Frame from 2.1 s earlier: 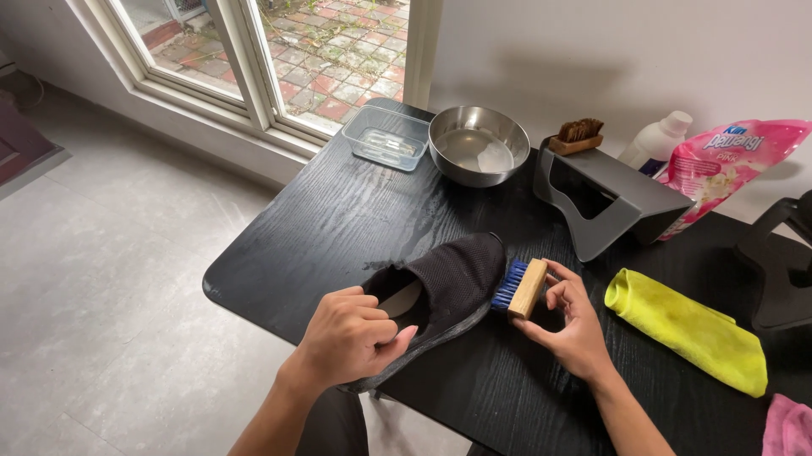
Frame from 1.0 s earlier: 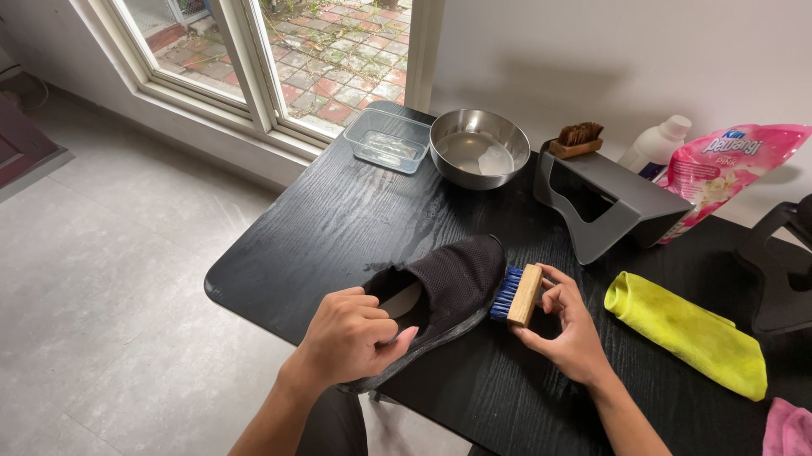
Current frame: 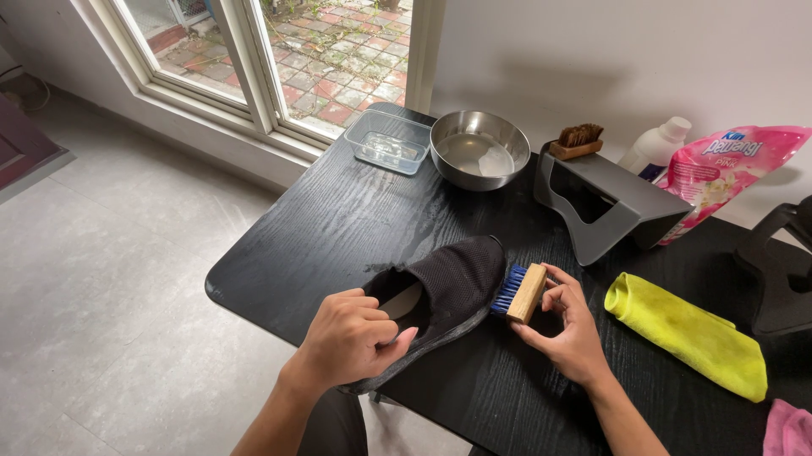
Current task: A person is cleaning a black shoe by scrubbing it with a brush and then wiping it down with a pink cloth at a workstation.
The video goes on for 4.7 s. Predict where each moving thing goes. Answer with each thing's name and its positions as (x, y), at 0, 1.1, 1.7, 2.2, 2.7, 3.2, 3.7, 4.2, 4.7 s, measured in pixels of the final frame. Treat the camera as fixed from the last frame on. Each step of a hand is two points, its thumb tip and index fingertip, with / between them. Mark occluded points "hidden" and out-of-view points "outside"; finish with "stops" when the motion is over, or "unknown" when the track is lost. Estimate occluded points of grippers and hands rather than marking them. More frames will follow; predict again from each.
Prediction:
right hand: (517, 327)/(547, 316) (517, 326)/(547, 316) (517, 326)/(548, 315) (516, 327)/(547, 315) (509, 326)/(546, 319) (499, 336)/(539, 330) stops

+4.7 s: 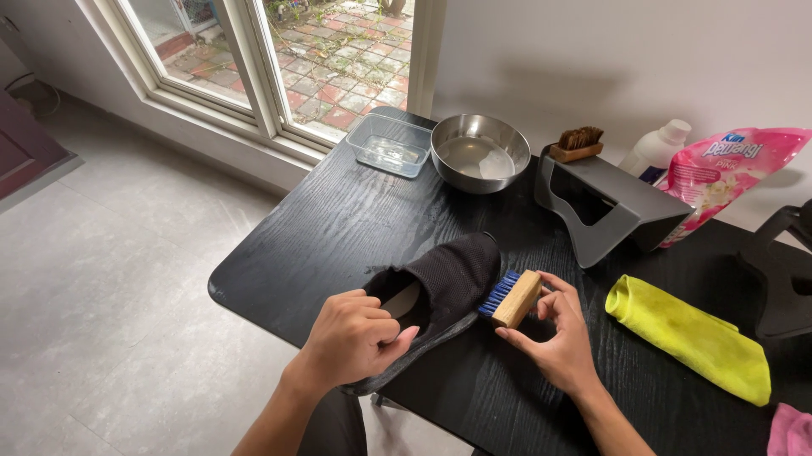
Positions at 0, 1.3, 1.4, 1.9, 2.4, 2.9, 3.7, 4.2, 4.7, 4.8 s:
black slip-on shoe: (433, 299) (425, 310) (423, 309) (421, 309) (416, 305) (411, 297) (404, 287) (410, 280) (415, 287) (414, 280)
wooden brush with blue bristles: (513, 298) (536, 292) (537, 288) (535, 293) (523, 308) (523, 292) (531, 270) (532, 266) (492, 298) (530, 271)
left hand: (415, 326)/(366, 349) (394, 314)/(343, 328) (393, 313)/(340, 328) (385, 295)/(351, 316) (376, 284)/(339, 308) (375, 266)/(329, 280) (368, 243)/(331, 266) (376, 245)/(330, 257) (387, 255)/(340, 270) (385, 257)/(349, 282)
right hand: (502, 333)/(543, 324) (528, 330)/(568, 320) (527, 324)/(569, 314) (522, 334)/(564, 317) (513, 351)/(563, 327) (516, 328)/(555, 313) (517, 296)/(559, 285) (517, 288)/(564, 286) (474, 333)/(522, 318) (504, 297)/(560, 298)

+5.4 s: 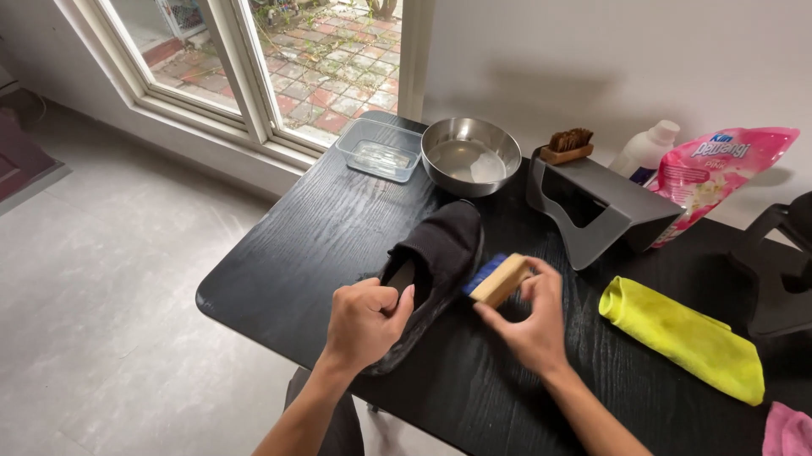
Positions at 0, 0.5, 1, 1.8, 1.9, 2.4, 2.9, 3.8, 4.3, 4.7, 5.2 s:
black slip-on shoe: (426, 274) (429, 270) (436, 275) (430, 279) (432, 275) (432, 281) (433, 281) (436, 272) (416, 262) stops
wooden brush with blue bristles: (497, 280) (465, 308) (475, 311) (479, 298) (473, 302) (475, 307) (473, 315) (455, 337) (462, 343) (465, 333) (460, 350)
left hand: (408, 288)/(371, 324) (417, 287)/(386, 327) (413, 285)/(380, 325) (402, 277)/(368, 316) (406, 278)/(373, 316) (405, 275)/(371, 313) (405, 274)/(371, 311) (438, 287)/(401, 320) (454, 315)/(426, 330) (440, 305)/(424, 328) (440, 306)/(425, 330)
right hand: (483, 310)/(526, 301) (450, 345)/(497, 325) (461, 346)/(498, 284) (465, 333)/(507, 327) (455, 338)/(482, 328) (463, 348)/(499, 329) (461, 355)/(504, 340) (449, 387)/(493, 359) (460, 390)/(493, 358) (461, 379)/(499, 352) (457, 399)/(492, 376)

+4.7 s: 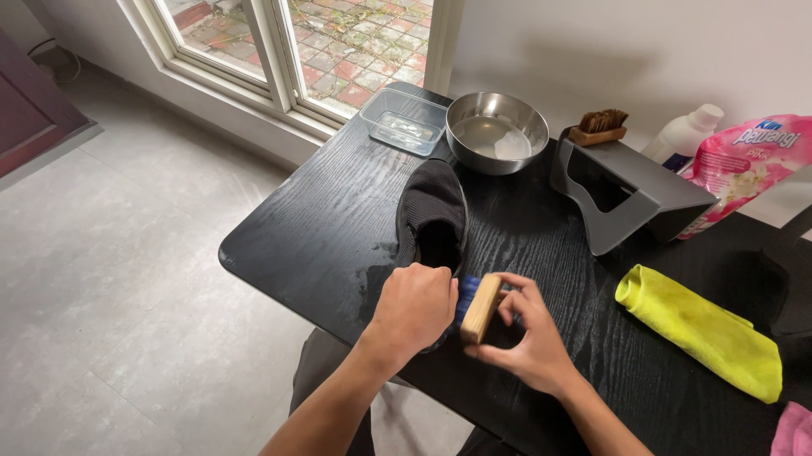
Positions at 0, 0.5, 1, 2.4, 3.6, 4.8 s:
black slip-on shoe: (430, 236) (433, 236) (431, 237) (458, 256) stops
wooden brush with blue bristles: (477, 307) (471, 322) (464, 338) (478, 322) (499, 295) (505, 291)
left hand: (455, 278)/(437, 299) (454, 279)/(438, 301) (456, 278)/(438, 301) (456, 308)/(423, 324) (458, 319)/(438, 323) (459, 320)/(438, 323)
right hand: (469, 351)/(510, 328) (464, 368)/(501, 350) (457, 392)/(489, 362) (466, 370)/(500, 346) (486, 336)/(522, 329) (487, 333)/(527, 324)

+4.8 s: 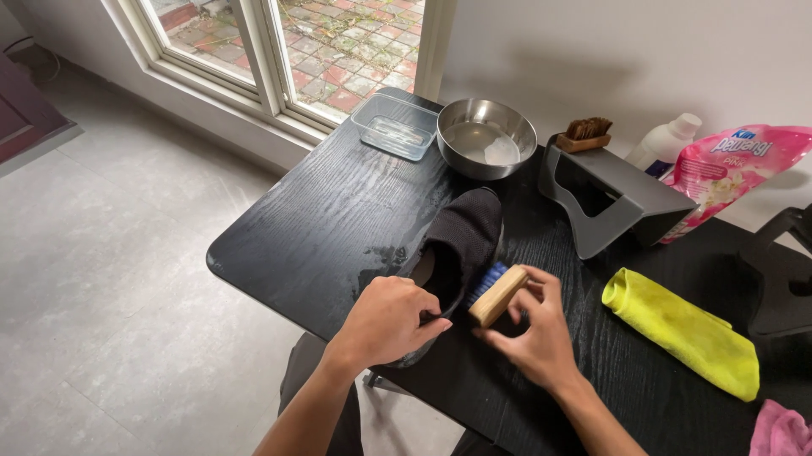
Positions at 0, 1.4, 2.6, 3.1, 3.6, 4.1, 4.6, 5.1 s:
black slip-on shoe: (449, 260) (447, 265) (435, 263) (437, 261) (436, 251) (418, 242) (419, 245) (404, 245)
wooden brush with blue bristles: (495, 294) (505, 288) (470, 309) (468, 309) (481, 297) (461, 328) (478, 310) (526, 282)
left hand: (450, 323)/(429, 326) (433, 322)/(427, 326) (426, 295)/(410, 308) (425, 295)/(407, 308) (440, 286)/(417, 304) (440, 275)/(423, 297) (448, 305)/(438, 289) (458, 293)/(446, 307)
right hand: (477, 335)/(516, 326) (486, 327)/(528, 319) (453, 352)/(492, 349) (453, 357)/(498, 346) (467, 338)/(511, 335) (455, 377)/(497, 355) (467, 355)/(508, 341) (509, 320)/(558, 315)

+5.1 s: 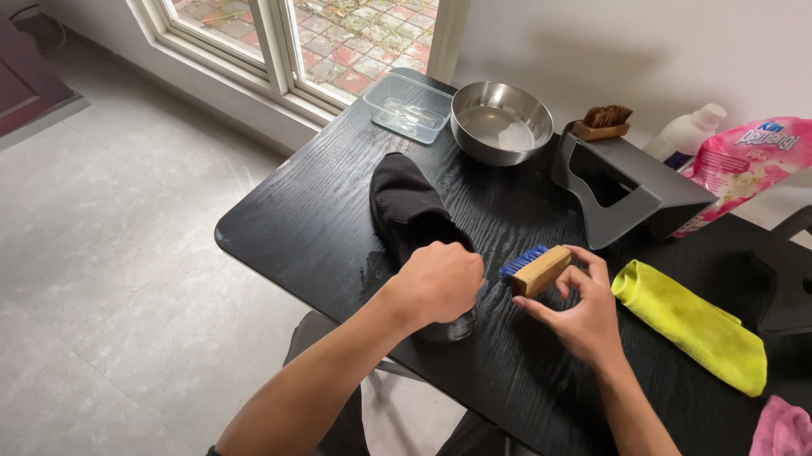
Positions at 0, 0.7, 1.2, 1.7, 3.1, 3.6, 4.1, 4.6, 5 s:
wooden brush with blue bristles: (538, 270) (516, 294) (517, 290) (526, 283) (510, 300) (522, 301) (541, 288) (510, 306) (524, 279)
left hand: (469, 278)/(456, 292) (471, 266)/(476, 281) (476, 260)/(478, 272) (476, 260)/(475, 268) (497, 254)/(474, 265) (493, 253)/(470, 265) (489, 252)/(467, 266) (490, 249)/(468, 261) (490, 248)/(470, 253)
right hand: (519, 307)/(570, 305) (511, 337)/(554, 317) (507, 333)/(546, 320) (509, 321)/(558, 314) (498, 350)/(539, 332) (512, 344)/(549, 326) (523, 334)/(569, 312) (500, 356)/(539, 323) (507, 319)/(539, 293)

